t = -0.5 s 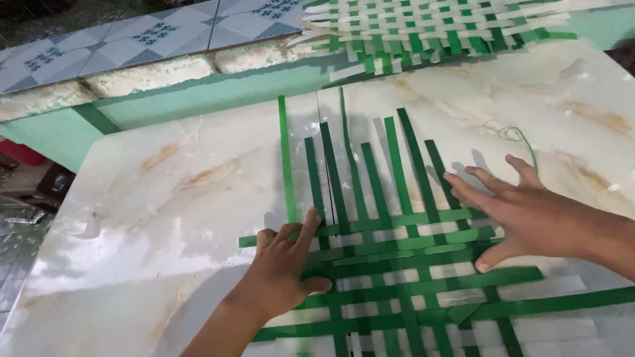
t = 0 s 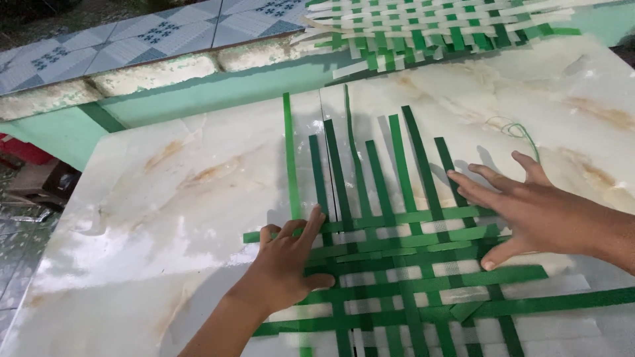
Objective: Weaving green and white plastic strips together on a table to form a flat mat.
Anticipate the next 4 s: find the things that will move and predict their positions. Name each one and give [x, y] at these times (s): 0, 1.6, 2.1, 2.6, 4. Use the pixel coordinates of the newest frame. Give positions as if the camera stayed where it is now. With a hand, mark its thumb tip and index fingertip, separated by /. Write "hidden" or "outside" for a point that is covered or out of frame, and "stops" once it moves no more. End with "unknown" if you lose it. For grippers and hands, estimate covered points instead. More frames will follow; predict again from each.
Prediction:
left hand: [334, 281]/[320, 210] [488, 328]/[475, 265] [463, 306]/[475, 248] [471, 315]/[473, 247] [466, 304]/[442, 228]

